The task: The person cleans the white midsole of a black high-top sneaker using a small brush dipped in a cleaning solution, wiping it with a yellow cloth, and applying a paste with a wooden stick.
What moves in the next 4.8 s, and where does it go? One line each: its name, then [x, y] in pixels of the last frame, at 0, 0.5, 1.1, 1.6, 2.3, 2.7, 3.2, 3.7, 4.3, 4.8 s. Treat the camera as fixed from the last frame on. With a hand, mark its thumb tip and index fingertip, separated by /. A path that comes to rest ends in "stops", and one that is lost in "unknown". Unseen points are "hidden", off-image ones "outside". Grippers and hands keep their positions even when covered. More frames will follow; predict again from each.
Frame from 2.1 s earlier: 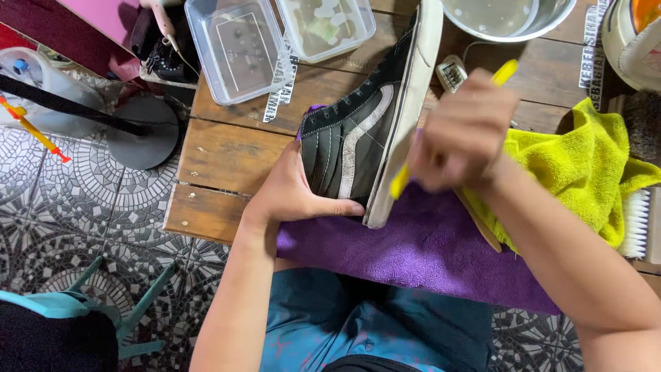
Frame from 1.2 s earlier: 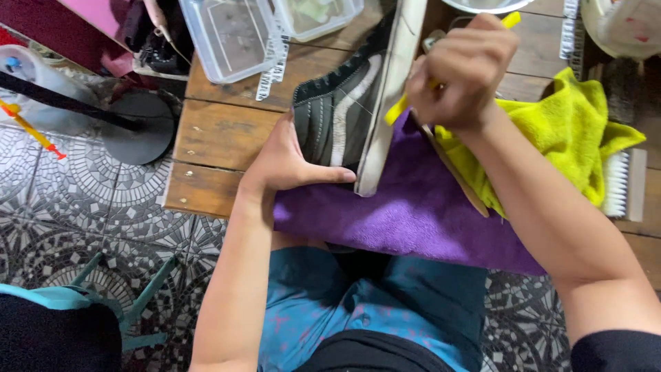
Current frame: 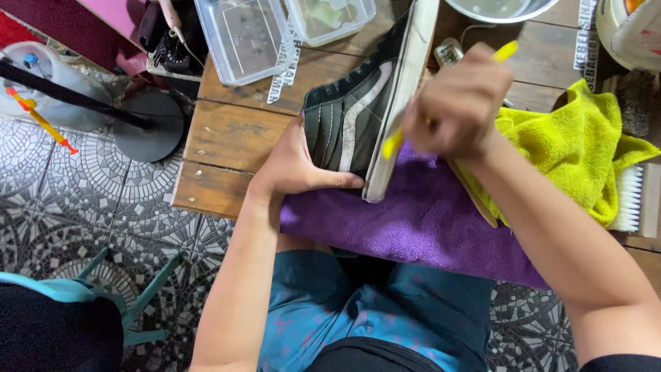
small yellow brush: [449, 99] [444, 105] [469, 66] [456, 86] [458, 68] [441, 106] [456, 88] [454, 86] [455, 83] [432, 126]
left hand: [362, 185]/[349, 110] [362, 184]/[351, 109] [361, 181]/[343, 99] [363, 183]/[351, 105] [364, 183]/[351, 103] [364, 182]/[349, 104] [358, 163]/[347, 107] [360, 164]/[352, 109] [360, 165]/[350, 109] [362, 173]/[345, 106]
right hand: [426, 98]/[446, 127] [413, 102]/[446, 136] [427, 54]/[463, 95] [410, 90]/[441, 124] [408, 83]/[442, 114] [399, 114]/[435, 140] [414, 89]/[445, 120] [412, 93]/[442, 123] [413, 90]/[439, 118] [374, 144]/[425, 162]

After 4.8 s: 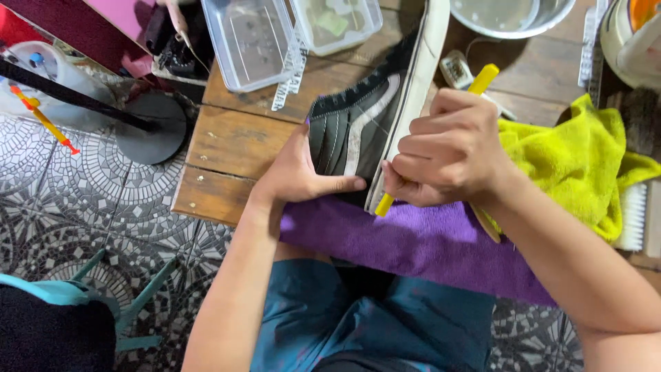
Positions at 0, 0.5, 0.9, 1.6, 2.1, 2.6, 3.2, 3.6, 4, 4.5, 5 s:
small yellow brush: [436, 141] [456, 98] [460, 102] [448, 117] [420, 151] [427, 145] [445, 126] [470, 91] [441, 131] [421, 153] [452, 138]
left hand: [364, 185]/[349, 117] [364, 182]/[352, 115] [364, 183]/[352, 120] [363, 182]/[349, 112] [363, 185]/[347, 113] [364, 184]/[346, 112] [363, 187]/[346, 110] [364, 184]/[354, 120] [364, 183]/[359, 122] [363, 181]/[340, 107] [365, 176]/[353, 116]
right hand: [377, 157]/[428, 176] [411, 101]/[443, 133] [409, 98]/[453, 132] [417, 121]/[437, 149] [368, 164]/[408, 185] [373, 161]/[418, 178] [412, 127]/[431, 151] [441, 100]/[449, 127] [401, 139]/[425, 166] [364, 169]/[407, 187] [398, 152]/[422, 167]

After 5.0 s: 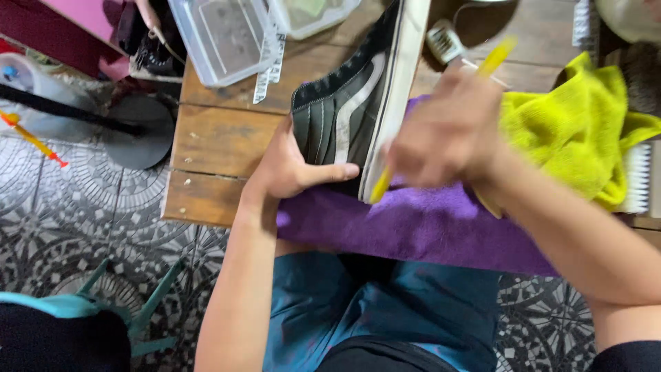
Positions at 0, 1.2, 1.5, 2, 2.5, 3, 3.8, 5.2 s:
small yellow brush: [442, 120] [445, 80] [460, 59] [448, 72] [434, 119] [427, 117] [441, 77] [419, 115]
right hand: [387, 140]/[414, 153] [423, 21]/[466, 57] [411, 84]/[439, 109] [422, 69]/[429, 99] [397, 124]/[419, 151] [377, 130]/[408, 147] [386, 88]/[420, 121] [363, 139]/[405, 157]

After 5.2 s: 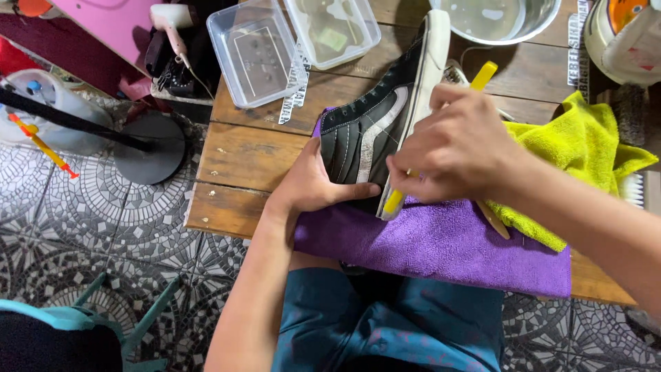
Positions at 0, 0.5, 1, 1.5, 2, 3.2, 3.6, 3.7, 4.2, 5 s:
small yellow brush: [439, 137] [445, 122] [452, 100] [499, 75] [509, 220] [497, 258] stops
yellow microfiber cloth: [566, 157] [566, 157] [566, 157] [566, 157] [566, 157] [551, 169] [578, 153] [546, 148] [586, 186] [573, 183]
right hand: [387, 157]/[425, 175] [390, 142]/[427, 165] [417, 116]/[404, 140] [464, 56]/[472, 87] [491, 216]/[492, 219] [636, 157]/[652, 128] [623, 91]/outside [587, 94]/[622, 97] [474, 110]/[443, 79] [442, 92]/[413, 85]

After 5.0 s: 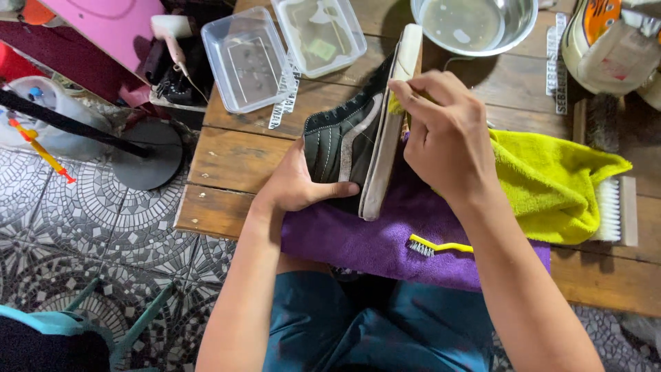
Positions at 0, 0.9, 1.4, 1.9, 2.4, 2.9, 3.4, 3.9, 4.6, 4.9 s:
yellow microfiber cloth: [537, 181] [515, 205] [533, 201] [523, 193] [502, 199] [485, 199] [480, 193] [497, 187] [506, 179] [553, 157]
right hand: [416, 95]/[388, 89] [387, 172]/[364, 167] [418, 136]/[398, 130] [401, 155]/[374, 153] [382, 210]/[361, 210] [376, 232]/[378, 240] [375, 210]/[373, 224] [370, 217]/[383, 222] [456, 194]/[452, 199] [632, 118]/[612, 98]

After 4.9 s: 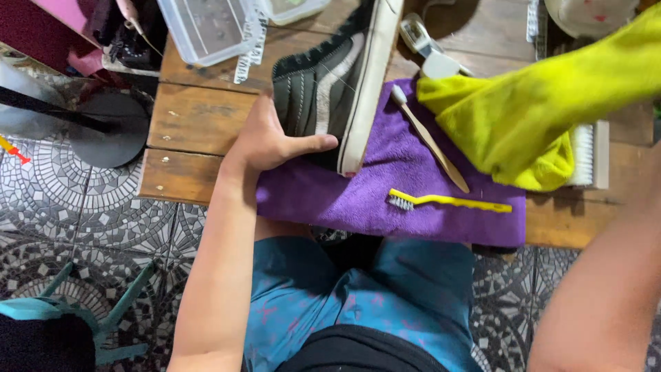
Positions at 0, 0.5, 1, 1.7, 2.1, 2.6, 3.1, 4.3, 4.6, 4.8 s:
black high-top sneaker: [341, 68] [347, 76] [376, 60] [393, 65] [361, 104] [333, 140] [345, 132] [339, 126] stops
small yellow brush: [450, 200] [448, 200] [448, 202] [459, 197] [457, 196] [457, 196] [413, 167] outside outside outside
yellow microfiber cloth: [532, 109] [516, 114] stops
left hand: [335, 139]/[318, 84] [341, 168]/[323, 90] [382, 143]/[353, 94] [377, 156]/[335, 110] [358, 209]/[344, 138] [302, 235]/[282, 167] [287, 58]/[283, 107] [394, 16]/[404, 19] [400, 8]/[405, 19] [403, 17]/[409, 23]
right hand: [610, 62]/[592, 42] [447, 194]/[447, 187] [449, 196]/[447, 196] [457, 194]/[459, 194] [456, 194]/[458, 197] [451, 194]/[457, 194] [388, 187]/[383, 158] outside outside outside

